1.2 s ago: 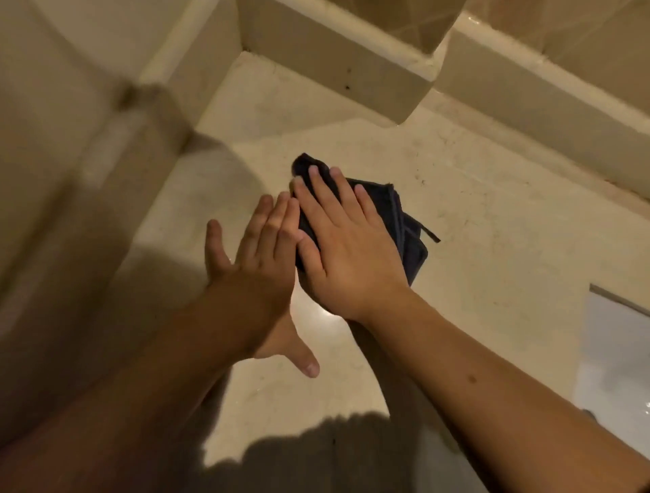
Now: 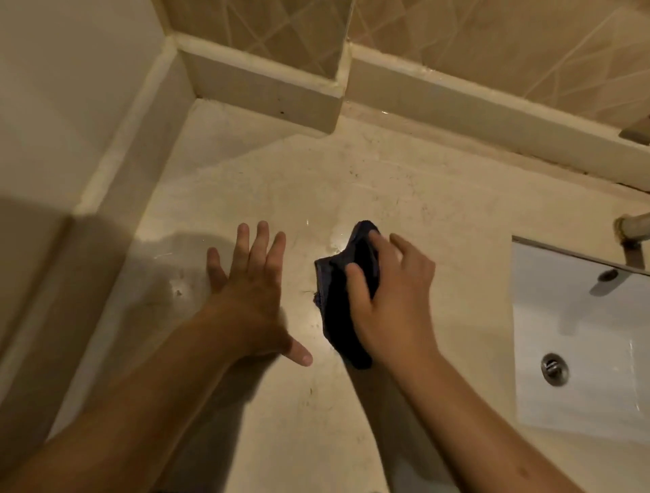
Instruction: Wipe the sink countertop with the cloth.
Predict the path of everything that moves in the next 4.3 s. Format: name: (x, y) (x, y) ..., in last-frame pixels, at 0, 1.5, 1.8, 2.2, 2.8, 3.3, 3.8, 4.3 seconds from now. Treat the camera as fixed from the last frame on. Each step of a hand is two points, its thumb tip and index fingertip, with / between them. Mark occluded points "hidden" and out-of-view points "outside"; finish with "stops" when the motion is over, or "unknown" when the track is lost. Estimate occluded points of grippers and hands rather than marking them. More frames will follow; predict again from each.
dark navy cloth: (345, 293) (331, 302) (471, 310) (345, 335) (386, 307) (405, 337) (396, 332) (466, 367)
left hand: (316, 364)/(279, 229) (322, 386)/(280, 248) (328, 387)/(288, 246) (325, 394)/(284, 264) (341, 396)/(296, 271) (375, 432)/(302, 300) (372, 431)/(311, 298) (370, 432)/(334, 338)
right hand: (358, 264)/(374, 233) (320, 298)/(326, 293) (465, 291)/(474, 272) (383, 304)/(359, 282) (382, 311)/(383, 298) (402, 314)/(396, 296) (391, 338)/(383, 322) (459, 353)/(452, 333)

